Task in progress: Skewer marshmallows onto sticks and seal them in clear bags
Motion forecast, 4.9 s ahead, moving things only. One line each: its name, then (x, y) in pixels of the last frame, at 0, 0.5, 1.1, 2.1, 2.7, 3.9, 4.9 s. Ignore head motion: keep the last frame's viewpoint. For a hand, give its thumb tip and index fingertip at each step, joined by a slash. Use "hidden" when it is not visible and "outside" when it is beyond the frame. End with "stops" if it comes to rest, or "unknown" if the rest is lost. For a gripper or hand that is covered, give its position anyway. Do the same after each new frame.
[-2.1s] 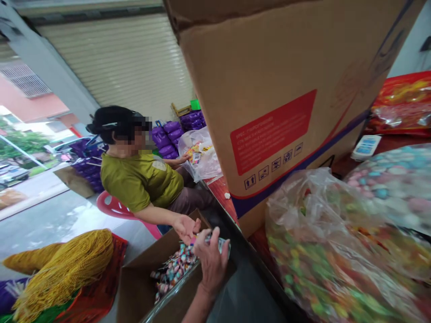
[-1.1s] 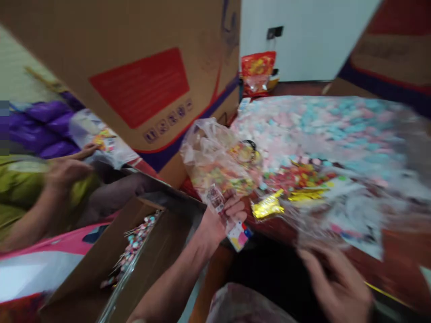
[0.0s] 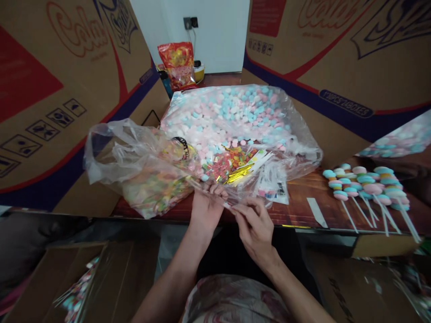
clear printed candy bag: (217, 197) (231, 193) (235, 195) (234, 197) (236, 200) (238, 198) (243, 187)
left hand: (203, 174)/(209, 184) (226, 187)/(221, 188) (228, 188)/(226, 188) (222, 195)/(227, 203) (224, 196)/(231, 195) (228, 188)/(228, 189) (232, 176)/(232, 178)
right hand: (239, 209)/(232, 210) (255, 195)/(253, 205) (250, 202)/(243, 199) (268, 205)/(259, 200) (244, 208)/(233, 200) (242, 209)/(241, 205) (255, 198)/(251, 199)

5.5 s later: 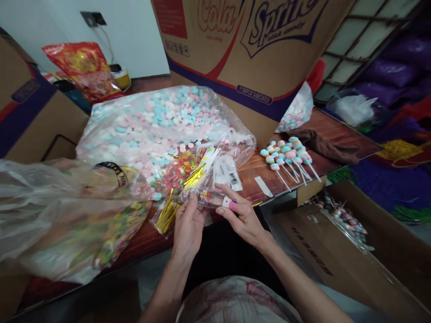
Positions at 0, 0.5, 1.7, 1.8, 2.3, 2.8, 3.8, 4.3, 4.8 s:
clear printed candy bag: (211, 198) (211, 191) (213, 177) (213, 177) (213, 179) (216, 182) (217, 182) (220, 183) (221, 184)
marshmallow skewer: hidden hidden (248, 186) (249, 187) (248, 188) (239, 192) (230, 193) stops
left hand: (194, 192)/(201, 192) (201, 182)/(199, 183) (203, 169)/(201, 172) (203, 168)/(201, 172) (207, 170)/(204, 173) (207, 171)/(205, 173) (216, 168)/(217, 173) (219, 169)/(223, 175) (223, 173)/(226, 180)
right hand: (216, 209)/(206, 201) (250, 185)/(245, 193) (273, 197)/(268, 198) (274, 197)/(269, 198) (274, 198)/(269, 200) (263, 202)/(257, 207) (251, 207)/(246, 213) (244, 212)/(241, 218) (244, 213)/(237, 215)

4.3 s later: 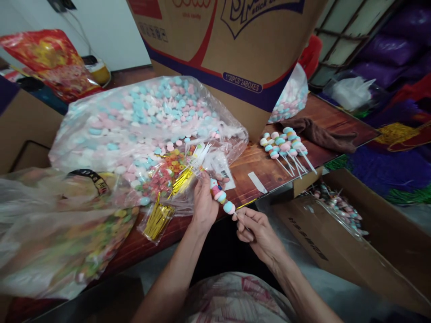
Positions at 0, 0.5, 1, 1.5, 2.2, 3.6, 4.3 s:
marshmallow skewer: (220, 196) (220, 194) (221, 189) (221, 192) (214, 195) stops
left hand: (207, 169)/(214, 174) (213, 172)/(216, 180) (223, 178)/(227, 181) (222, 178)/(227, 185) (197, 163)/(202, 171) (208, 170)/(211, 178) (206, 168)/(208, 176)
right hand: (236, 213)/(233, 218) (237, 213)/(230, 216) (235, 204)/(233, 210) (243, 206)/(237, 213) (237, 206)/(232, 214) (223, 211)/(218, 216) (226, 206)/(220, 210)

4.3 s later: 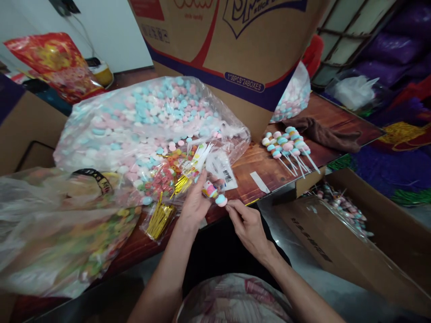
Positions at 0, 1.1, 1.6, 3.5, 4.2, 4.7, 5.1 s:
clear printed candy bag: (207, 187) (207, 188) (212, 182) (188, 177) (156, 180) (150, 181) (154, 178)
marshmallow skewer: (213, 193) (212, 195) (213, 182) (189, 178) (156, 181) (150, 183) (155, 181)
left hand: (209, 168)/(210, 175) (196, 165)/(201, 174) (221, 175)/(225, 181) unknown
right hand: (229, 206)/(223, 209) (224, 205)/(223, 215) (222, 193)/(225, 211) (203, 201)/(207, 215) (200, 194)/(198, 203) (190, 175)/(187, 178) (186, 177)/(184, 182)

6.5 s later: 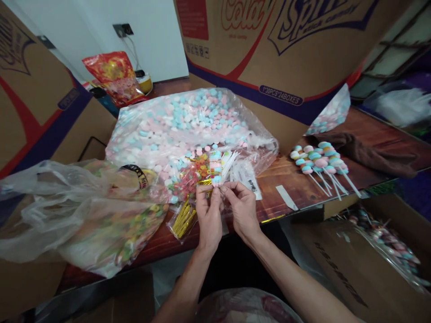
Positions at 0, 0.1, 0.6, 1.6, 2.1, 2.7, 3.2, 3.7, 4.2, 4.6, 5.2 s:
clear printed candy bag: (215, 168) (219, 168) (241, 176) (244, 175) (279, 184) (311, 199) hidden hidden hidden hidden hidden
marshmallow skewer: (215, 170) (219, 170) (241, 178) (243, 177) (279, 186) (313, 201) hidden hidden hidden hidden hidden
gold twist tie: (214, 187) (218, 187) (240, 200) (241, 193) (287, 200) (324, 227) hidden hidden hidden hidden hidden
clear printed candy bag: hidden hidden hidden hidden hidden hidden (247, 180) (240, 181) (242, 184) (248, 184) (260, 198)
left hand: (220, 189)/(215, 190) (221, 187)/(218, 191) (240, 198)/(235, 201) (235, 200)/(239, 195) unknown
right hand: (221, 186)/(223, 189) (224, 186)/(225, 191) (242, 198)/(246, 203) (249, 199)/(239, 198) (291, 201)/(287, 207) (334, 242)/(321, 239) (380, 218)/(371, 217) (274, 203)/(267, 205) (251, 193)/(250, 184) (268, 192)/(259, 190) (268, 194)/(269, 205)

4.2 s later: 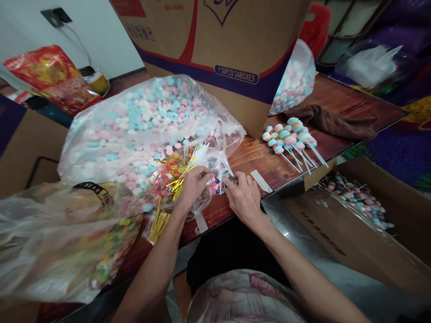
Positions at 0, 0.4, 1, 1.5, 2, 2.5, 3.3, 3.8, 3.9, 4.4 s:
clear printed candy bag: (215, 179) (215, 180) (226, 194) (221, 195) (219, 195) (218, 195) (212, 194) (212, 194) (215, 195) (219, 202)
left hand: (214, 172)/(211, 176) (212, 177)/(209, 172) (227, 191)/(227, 189) (223, 190)/(220, 193) (220, 192)/(220, 189) (223, 193)/(222, 189) (210, 187)/(208, 185) (209, 186)/(210, 184) (211, 186)/(213, 186) (216, 199)/(222, 209)
right hand: (227, 185)/(224, 177) (235, 185)/(227, 183) (232, 188)/(237, 198) (224, 203)/(227, 202) (228, 196)/(237, 208) (228, 198)/(230, 202) (246, 189)/(239, 191) (233, 209)/(225, 198) (227, 213)/(221, 203) (218, 214)/(224, 203)

